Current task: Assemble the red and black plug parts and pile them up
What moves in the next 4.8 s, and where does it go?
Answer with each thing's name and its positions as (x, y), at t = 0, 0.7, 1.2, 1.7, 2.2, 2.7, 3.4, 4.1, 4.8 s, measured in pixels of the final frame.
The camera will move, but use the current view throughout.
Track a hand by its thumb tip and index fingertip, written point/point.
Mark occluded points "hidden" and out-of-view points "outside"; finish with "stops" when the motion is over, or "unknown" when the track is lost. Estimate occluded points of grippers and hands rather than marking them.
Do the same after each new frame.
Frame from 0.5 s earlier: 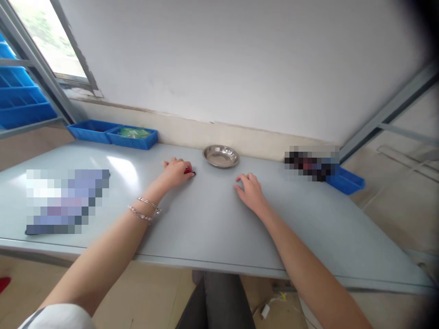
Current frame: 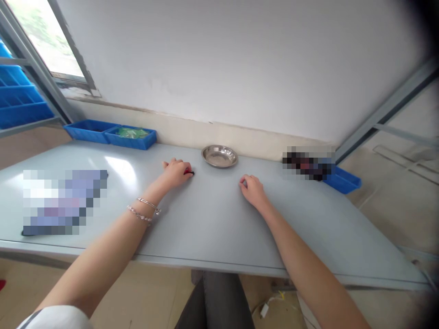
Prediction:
black pen-shaped plug body: (191, 173) (192, 173) (190, 172) (215, 181) (219, 184) stops
small gray metal tip: (244, 183) (248, 178) (246, 180) (228, 182) (226, 185) stops
left hand: (190, 174)/(189, 174) (190, 174)/(188, 175) (189, 175)/(187, 176) (214, 183)/(212, 182) (218, 187)/(218, 186) stops
right hand: (242, 183)/(240, 184) (248, 179)/(249, 177) (246, 179)/(246, 179) (230, 187)/(228, 185) (227, 189)/(225, 187) stops

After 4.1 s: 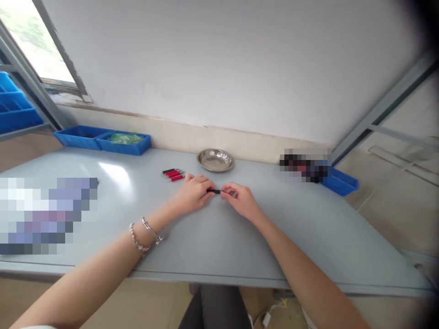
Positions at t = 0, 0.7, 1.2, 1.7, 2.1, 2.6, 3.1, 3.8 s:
right hand: (223, 194)/(221, 192) (223, 193)/(221, 191) (221, 196)/(220, 193) (222, 192)/(225, 202) (221, 193)/(226, 201) (222, 191)/(223, 198) (221, 195)/(221, 191) (221, 192)/(222, 196)

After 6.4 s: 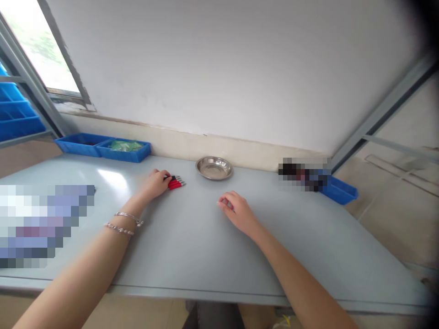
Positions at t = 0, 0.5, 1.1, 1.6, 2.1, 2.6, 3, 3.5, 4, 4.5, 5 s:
left hand: (170, 177)/(170, 176) (172, 178)/(172, 176) (173, 178)/(174, 177) (174, 178)/(173, 178) (181, 188)/(177, 189) (179, 189)/(175, 189) (179, 190)/(175, 189) (181, 190)/(176, 190) (179, 193)/(172, 194) (179, 193)/(173, 195) (185, 192)/(180, 193)

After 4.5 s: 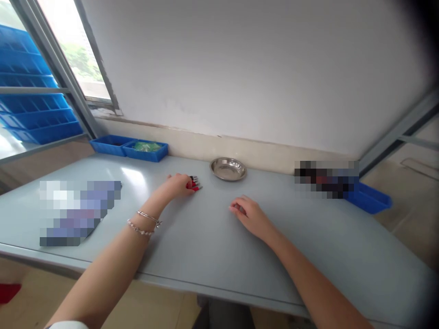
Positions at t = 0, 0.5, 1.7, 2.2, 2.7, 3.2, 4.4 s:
red pen-shaped plug body: (194, 187) (198, 187) (236, 196) stops
left hand: (195, 192)/(189, 193) (200, 190)/(195, 191) (230, 202)/(224, 201) (229, 198)/(224, 201) (227, 196)/(222, 198) stops
right hand: (233, 208)/(232, 211) (233, 206)/(232, 209) (243, 190)/(244, 204) stops

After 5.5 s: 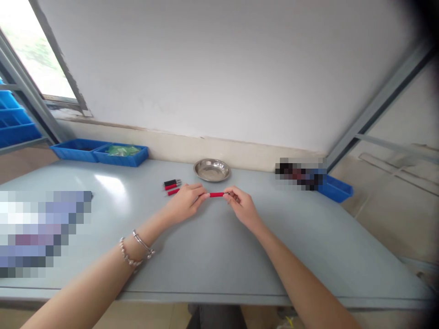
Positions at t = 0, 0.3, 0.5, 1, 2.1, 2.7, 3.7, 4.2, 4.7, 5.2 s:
red pen-shaped plug body: (216, 195) (216, 194) (216, 195) (216, 196) (214, 193) (193, 177) (166, 178) stops
red pen-shaped plug body: (171, 187) (171, 187) (171, 187) (171, 187) (171, 187) (171, 187) (171, 187) (171, 187) (172, 186) (185, 191)
left hand: (210, 195)/(205, 203) (210, 195)/(204, 205) (209, 194)/(203, 204) (209, 196)/(204, 204) (207, 194)/(203, 201) (187, 177)/(186, 180) (159, 179)/(162, 179) (162, 180)/(165, 180) (178, 188)/(175, 189) (189, 193)/(185, 194)
right hand: (226, 195)/(224, 197) (225, 195)/(224, 197) (224, 196)/(224, 196) (225, 193)/(224, 198) (232, 200)/(233, 201) (232, 202)/(233, 202) (235, 201)/(235, 201) (235, 201)/(235, 201) (234, 200)/(235, 199) (229, 196)/(229, 198)

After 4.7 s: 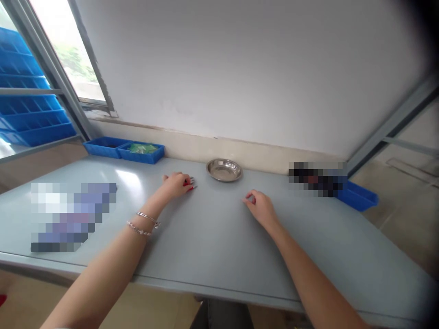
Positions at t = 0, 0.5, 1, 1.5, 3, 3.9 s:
red pen-shaped plug body: (187, 183) (199, 188) (222, 202) (228, 202) (231, 195) (230, 195)
left hand: (191, 185)/(189, 187) (202, 190)/(198, 191) (226, 205)/(225, 205) (230, 207)/(225, 204) (225, 195)/(219, 201) (224, 196)/(220, 200)
right hand: (245, 200)/(246, 199) (241, 195)/(241, 198) (229, 203)/(237, 213) (234, 197)/(242, 209) (239, 194)/(245, 204) (239, 192)/(242, 204)

